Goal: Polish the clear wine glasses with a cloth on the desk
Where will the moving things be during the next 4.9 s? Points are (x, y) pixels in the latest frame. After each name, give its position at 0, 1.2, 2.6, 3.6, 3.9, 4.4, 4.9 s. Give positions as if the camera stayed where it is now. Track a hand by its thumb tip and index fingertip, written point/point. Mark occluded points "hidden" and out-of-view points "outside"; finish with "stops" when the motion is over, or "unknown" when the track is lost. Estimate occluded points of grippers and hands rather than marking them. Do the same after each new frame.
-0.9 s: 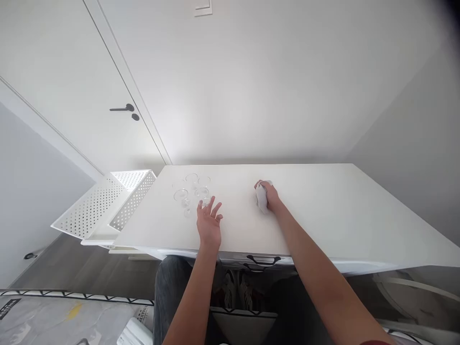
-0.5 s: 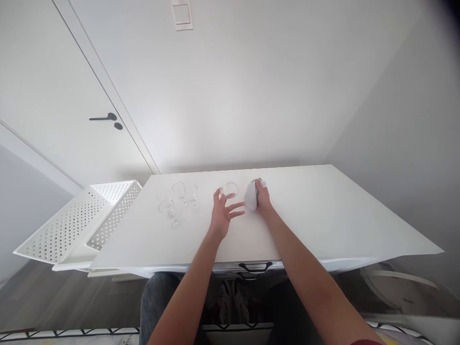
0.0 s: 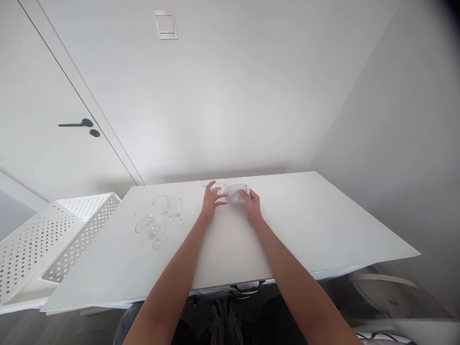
light grey cloth: (236, 194) (226, 201) (231, 196) (229, 197) (233, 199) (234, 198) (229, 197)
right hand: (242, 191)/(242, 194) (227, 209)/(232, 185) (233, 199)/(235, 185) (230, 198)/(231, 187) (238, 193)/(236, 187) (239, 191)/(236, 188) (228, 201)/(230, 190)

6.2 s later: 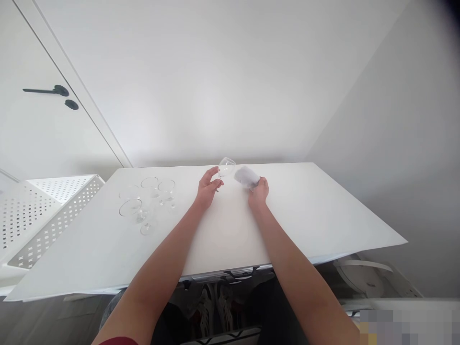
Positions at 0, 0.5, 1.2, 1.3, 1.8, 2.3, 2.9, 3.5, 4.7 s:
light grey cloth: (247, 176) (234, 176) (244, 180) (243, 181) (242, 181) (245, 182) (246, 183) (250, 177) (234, 180)
clear wine glass: (226, 171) (228, 174) (237, 185) (237, 186) (237, 186) (240, 188) (239, 189) (239, 184) (233, 177)
left hand: (222, 181)/(220, 169) (225, 181)/(225, 174) (234, 190)/(237, 198) (235, 190)/(236, 199) (238, 194)/(237, 203) (238, 196)/(235, 204) (235, 199)/(229, 207) (235, 193)/(230, 200) (235, 186)/(234, 196)
right hand: (262, 175)/(257, 178) (240, 175)/(237, 175) (255, 169)/(238, 169) (251, 171)/(240, 169) (251, 171)/(237, 172) (250, 172)/(242, 173) (257, 171)/(245, 172) (245, 176)/(241, 172) (229, 178)/(225, 182)

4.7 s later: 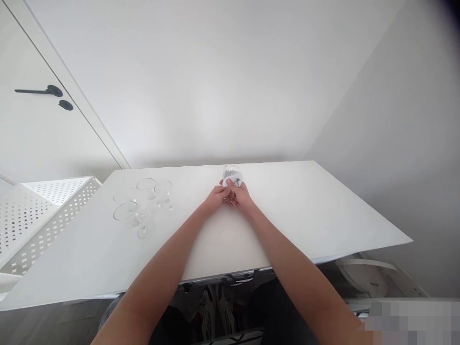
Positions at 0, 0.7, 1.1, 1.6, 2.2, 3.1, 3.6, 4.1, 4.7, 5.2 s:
light grey cloth: (233, 180) (228, 191) (226, 190) (224, 190) (225, 193) (224, 190) (227, 189) (251, 181) (242, 182) (243, 182)
clear wine glass: (231, 177) (222, 181) (221, 181) (220, 179) (220, 181) (220, 179) (221, 179) (218, 178) (223, 182) (226, 183)
left hand: (234, 187)/(234, 196) (219, 176)/(224, 173) (220, 177)/(223, 171) (218, 176)/(222, 171) (221, 178)/(224, 171) (220, 177)/(224, 171) (220, 177)/(224, 169) (220, 180)/(214, 170) (231, 188)/(226, 175) (232, 189)/(228, 176)
right hand: (228, 178)/(223, 182) (231, 176)/(222, 184) (218, 189)/(220, 188) (219, 190)/(220, 189) (218, 194)/(219, 191) (218, 192)/(221, 191) (220, 189)/(221, 189) (246, 174)/(249, 176) (238, 179)/(239, 177) (238, 181)/(239, 178)

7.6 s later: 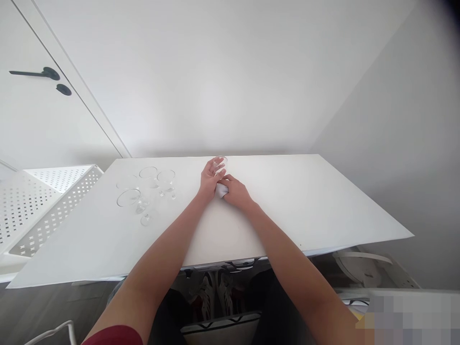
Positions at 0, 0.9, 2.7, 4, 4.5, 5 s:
light grey cloth: (222, 190) (248, 179) (218, 166) (222, 171) (219, 172) (213, 174)
clear wine glass: (220, 169) (268, 162) stops
clear wine glass: (167, 183) (167, 183) (209, 156) (200, 165) (201, 166) (202, 162)
left hand: (225, 170)/(220, 160) (222, 166)/(220, 162) (212, 166)/(212, 163) (196, 160)/(202, 162) (198, 160)/(204, 162) (199, 159)/(204, 158)
right hand: (227, 194)/(215, 183) (247, 182)/(251, 178) (212, 169)/(214, 164) (220, 169)/(221, 168) (218, 172)/(220, 169) (215, 174)/(208, 164)

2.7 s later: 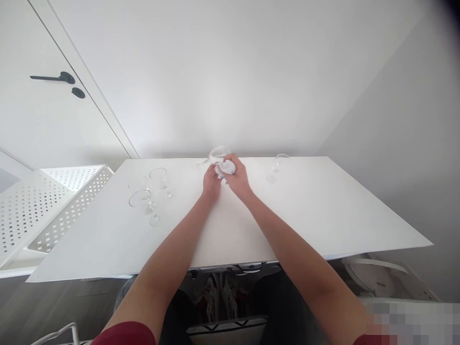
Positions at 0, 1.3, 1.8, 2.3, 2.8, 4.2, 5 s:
light grey cloth: (226, 169) (228, 173) (225, 174) (220, 176) (224, 172) (227, 172) (230, 176)
clear wine glass: (216, 158) (207, 168) (208, 168) (209, 165) (214, 163) (219, 160) (217, 164)
left hand: (219, 168)/(219, 165) (203, 162)/(209, 164) (205, 162)/(210, 164) (206, 161)/(211, 160) (216, 163)/(220, 164) (221, 163)/(220, 154) (221, 163)/(221, 162)
right hand: (219, 171)/(222, 166) (227, 171)/(228, 170) (224, 174)/(226, 171) (222, 176)/(215, 166) (222, 178)/(218, 163) (229, 172)/(223, 162) (231, 172)/(223, 173)

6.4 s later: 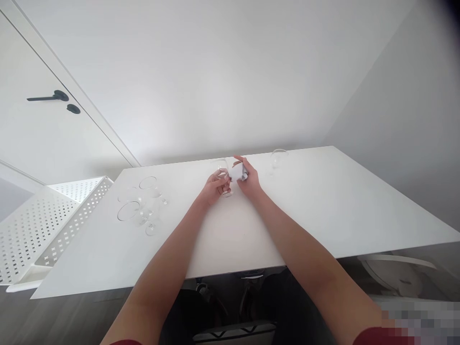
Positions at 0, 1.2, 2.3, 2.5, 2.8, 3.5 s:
light grey cloth: (239, 172) (227, 169) (233, 161) (233, 161) (225, 160) (236, 164)
left hand: (230, 178)/(228, 175) (224, 172)/(217, 173) (227, 172)/(232, 174) (222, 168)/(230, 178) (220, 168)/(224, 178) (221, 169)/(228, 179)
right hand: (244, 159)/(236, 159) (228, 166)/(226, 170) (238, 161)/(236, 163) (238, 163)/(232, 161) (225, 172)/(224, 158) (237, 159)/(228, 161)

